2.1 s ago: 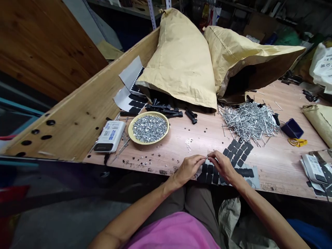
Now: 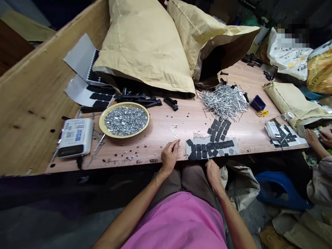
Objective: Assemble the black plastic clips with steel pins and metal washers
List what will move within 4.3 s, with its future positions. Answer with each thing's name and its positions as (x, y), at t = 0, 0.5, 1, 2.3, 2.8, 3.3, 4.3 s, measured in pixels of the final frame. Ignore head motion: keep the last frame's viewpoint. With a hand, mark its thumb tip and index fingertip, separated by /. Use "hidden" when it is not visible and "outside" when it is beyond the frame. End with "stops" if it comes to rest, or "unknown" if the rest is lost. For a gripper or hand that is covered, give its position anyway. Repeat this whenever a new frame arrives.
black plastic clip with steel pin: (209, 160) (212, 167) (209, 170) hidden hidden hidden hidden
bunch of black plastic clips: (144, 101) (144, 101) (144, 101) (144, 101) (144, 101) (154, 101) (155, 106)
right hand: (207, 164)/(205, 168) (202, 163)/(200, 168) (199, 162)/(200, 166) (208, 110)/(204, 109) (139, 92)/(135, 84) (155, 98)/(153, 97) (174, 111)/(175, 111)

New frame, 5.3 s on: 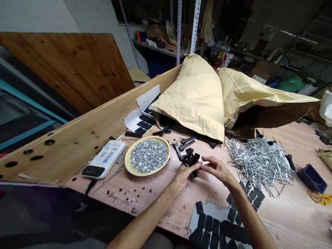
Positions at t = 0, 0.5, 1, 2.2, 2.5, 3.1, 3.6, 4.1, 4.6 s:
bunch of black plastic clips: (190, 163) (197, 171) (192, 169) (215, 193) (208, 186) (207, 174) (217, 186) (194, 172) (194, 170)
steel pin: hidden hidden hidden hidden hidden (232, 160) (228, 182) hidden hidden
left hand: (202, 164)/(200, 163) (209, 176)/(207, 172) (205, 174)/(200, 174) (220, 196)/(217, 190) (217, 195)/(215, 187) (214, 182)/(213, 180) (224, 195)/(225, 189) (205, 175)/(202, 167) (202, 179)/(200, 172)
right hand: (205, 165)/(202, 161) (231, 171)/(227, 170) (214, 149)/(214, 147) (238, 189)/(237, 192) (237, 167)/(232, 156) (231, 160)/(227, 159) (234, 187)/(225, 184) (208, 156)/(201, 151) (197, 148)/(194, 148)

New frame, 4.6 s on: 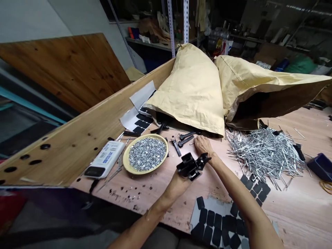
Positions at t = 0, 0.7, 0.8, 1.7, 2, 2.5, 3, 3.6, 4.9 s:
bunch of black plastic clips: (192, 165) (216, 171) (219, 173) (216, 168) (214, 166) (217, 171) (213, 167) (212, 165) (228, 188)
steel pin: (193, 143) (224, 164) (227, 168) hidden hidden hidden hidden hidden hidden
steel pin: hidden hidden hidden (229, 152) (228, 155) (226, 167) hidden hidden hidden
steel pin: hidden hidden hidden hidden hidden hidden (237, 149) (234, 141) hidden
left hand: (201, 174)/(199, 168) (223, 182)/(226, 173) (224, 185)/(226, 177) (229, 182)/(226, 177) (219, 179)/(219, 175) (221, 185)/(221, 182) (225, 179)/(221, 174) (215, 175)/(215, 172) (240, 210)/(241, 192)
right hand: (197, 142)/(194, 143) (232, 159)/(242, 150) (230, 164)/(236, 155) (233, 150)/(230, 152) (236, 161)/(231, 157) (235, 177)/(223, 175) (238, 149)/(235, 150) (234, 142)/(228, 141) (239, 203)/(224, 187)

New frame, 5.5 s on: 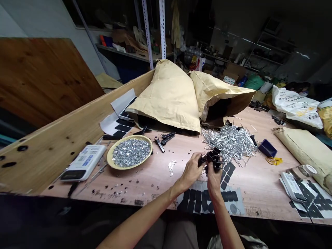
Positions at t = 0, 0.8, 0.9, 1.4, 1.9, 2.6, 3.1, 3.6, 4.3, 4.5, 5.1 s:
bunch of black plastic clips: (212, 160) (186, 147) (184, 148) (172, 152) (159, 158) (155, 162) stops
black plastic clip with steel pin: hidden hidden hidden hidden hidden (177, 199) (193, 195) (186, 186) (178, 189) (178, 192) (180, 196)
black plastic clip with steel pin: hidden hidden hidden hidden hidden hidden (155, 234) (140, 221) (157, 205) (158, 206) (162, 204)
left hand: (205, 161)/(206, 153) (194, 145)/(192, 146) (193, 145)/(191, 148) (180, 149)/(177, 155) (161, 163)/(160, 159) (183, 242)/(191, 226) (166, 220)/(168, 223) (159, 184)/(163, 180) (170, 182)/(174, 178) (171, 184)/(176, 180) (173, 188)/(179, 182)
right hand: (209, 159)/(211, 155) (209, 156)/(212, 155) (210, 155)/(212, 155) (188, 156)/(191, 158) (156, 156)/(155, 160) (190, 222)/(185, 227) (188, 192)/(185, 185) (177, 160)/(175, 163) (173, 173)/(178, 170) (175, 177)/(181, 173) (179, 184)/(180, 180)

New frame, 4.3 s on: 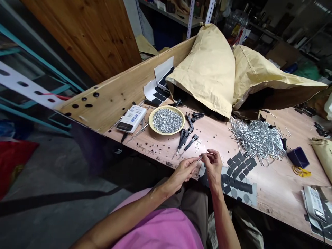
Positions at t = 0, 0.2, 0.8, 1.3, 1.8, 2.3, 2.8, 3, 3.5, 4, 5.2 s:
black plastic clip with steel pin: (205, 168) (206, 171) (208, 174) (213, 172) (213, 179) (215, 181) (218, 180) (217, 181) (219, 178) (219, 175) (225, 181)
black plastic clip with steel pin: (187, 174) (188, 175) (192, 175) (194, 177) (197, 183) (202, 181) (206, 180) (205, 180) (209, 176) (208, 173) (208, 181)
left hand: (201, 160)/(201, 157) (203, 162)/(204, 160) (205, 166)/(206, 162) (206, 173)/(209, 168) (210, 182)/(211, 183) (208, 182)/(212, 181) (208, 181)/(214, 180) (206, 181)/(213, 179) (209, 176)/(216, 172) (212, 174)/(217, 170) (219, 183)/(219, 178)
right hand: (204, 153)/(208, 152) (206, 158)/(210, 155) (208, 164)/(209, 161) (211, 169)/(208, 166) (213, 178)/(208, 176) (215, 181)/(209, 179) (216, 181)/(212, 180) (217, 181)/(213, 181) (220, 171)/(216, 176) (219, 172)/(214, 171) (224, 181)/(219, 179)

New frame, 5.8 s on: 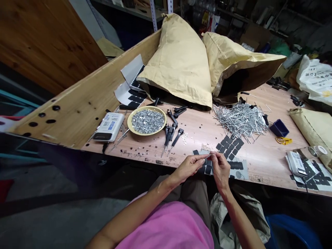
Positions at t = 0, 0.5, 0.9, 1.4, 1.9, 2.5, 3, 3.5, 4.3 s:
black plastic clip with steel pin: (213, 158) (213, 162) (215, 162) (214, 165) (215, 165) (217, 164) (213, 163) (214, 164) (216, 167)
black plastic clip with steel pin: (202, 160) (202, 164) (204, 165) (205, 166) (206, 165) (207, 165) (206, 164) (205, 165) (208, 167)
left hand: (208, 159)/(210, 154) (208, 165)/(211, 162) (210, 166)/(213, 163) (207, 166)/(212, 166) (204, 167)/(212, 164) (207, 167)/(214, 163) (205, 166)/(208, 162) (208, 164)/(210, 167) (211, 167)/(214, 170)
right hand: (213, 154)/(209, 155) (210, 161)/(210, 161) (214, 162)/(212, 162) (213, 163)/(211, 164) (215, 164)/(211, 164) (217, 163)/(213, 164) (214, 163)/(211, 166) (213, 165)/(209, 164) (214, 164)/(212, 167)

